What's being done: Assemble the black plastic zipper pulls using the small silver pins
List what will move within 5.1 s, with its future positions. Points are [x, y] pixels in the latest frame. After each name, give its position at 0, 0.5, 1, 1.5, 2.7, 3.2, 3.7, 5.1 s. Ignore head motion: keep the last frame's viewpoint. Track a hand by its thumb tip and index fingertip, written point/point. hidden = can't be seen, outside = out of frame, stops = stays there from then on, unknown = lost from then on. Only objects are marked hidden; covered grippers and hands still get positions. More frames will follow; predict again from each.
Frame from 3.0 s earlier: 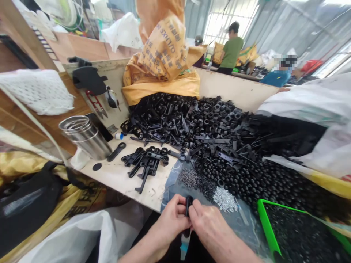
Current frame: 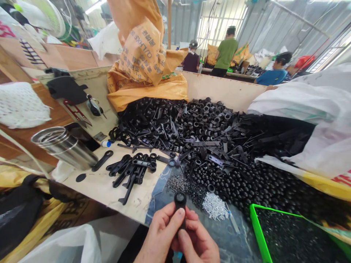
black plastic pull with ring head: [180, 208] [185, 219] [196, 217] hidden [198, 218] [197, 215] [199, 216] [198, 218]
left hand: [186, 209]/[193, 212] [178, 218]/[185, 217] [185, 214]/[198, 218] [208, 211]/[215, 212] [196, 220]/[202, 201] [190, 212]/[202, 209] [195, 215]/[201, 214] [202, 219]/[204, 219]
right hand: [183, 230]/[179, 225] [187, 231]/[187, 224] [239, 200]/[234, 202] [230, 210]/[228, 208] [229, 220]/[225, 222] [228, 220]/[226, 224] [228, 221]/[224, 225] [217, 225]/[213, 217]

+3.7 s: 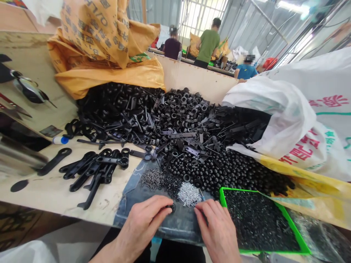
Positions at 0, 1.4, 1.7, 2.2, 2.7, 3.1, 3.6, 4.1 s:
small silver pin: hidden [184, 205] [177, 204] hidden hidden hidden hidden hidden
left hand: [167, 208]/[173, 206] [175, 210]/[177, 210] [173, 210]/[176, 209] [174, 209]/[173, 213] [173, 208]/[174, 211] [169, 210]/[177, 210] [172, 211]/[179, 207] [173, 209]/[176, 212]
right hand: [199, 208]/[197, 212] [189, 214]/[186, 207] [184, 211]/[181, 206] [179, 211]/[173, 210] [179, 214]/[170, 211] [180, 215]/[170, 210] unknown

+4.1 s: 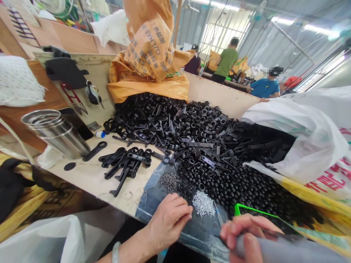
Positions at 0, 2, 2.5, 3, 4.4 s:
left hand: [190, 213]/[192, 217] [181, 221]/[184, 217] unknown

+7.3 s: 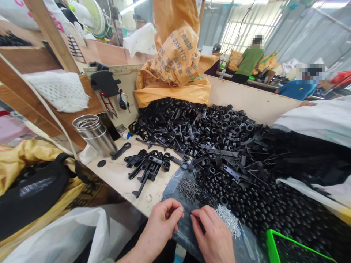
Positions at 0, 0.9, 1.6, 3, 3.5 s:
black plastic pull with ring head: [158, 161] [158, 161] [158, 161] [159, 207] [192, 232]
left hand: [183, 207]/[182, 215] [188, 210]/[184, 219] [189, 212]/[186, 221] [160, 211]/[159, 193] [195, 239]/[193, 228]
right hand: [195, 215]/[193, 219] [193, 215]/[189, 218] [191, 223]/[186, 220] unknown

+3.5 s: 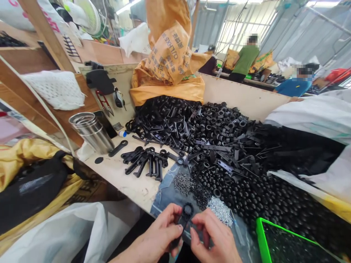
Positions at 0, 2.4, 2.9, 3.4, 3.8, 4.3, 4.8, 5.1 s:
black plastic pull with ring head: [184, 219] [181, 214] stops
left hand: [186, 226]/[186, 218] [180, 228]/[184, 207] [184, 226]/[186, 208] [184, 229]/[185, 205] [179, 229]/[184, 206] [179, 229]/[187, 214] [179, 228]/[188, 212] [186, 221]/[186, 204]

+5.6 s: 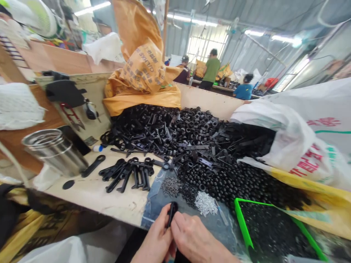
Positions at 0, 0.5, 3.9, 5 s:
black plastic pull with ring head: [172, 216] [170, 215] [173, 207] [168, 223]
round black plastic cap: hidden hidden [175, 193] [170, 219]
left hand: [180, 218]/[175, 205] [179, 211]/[177, 210] [180, 202]/[184, 206] [177, 227]/[184, 215]
right hand: [179, 238]/[176, 232] [198, 205]/[193, 203] unknown

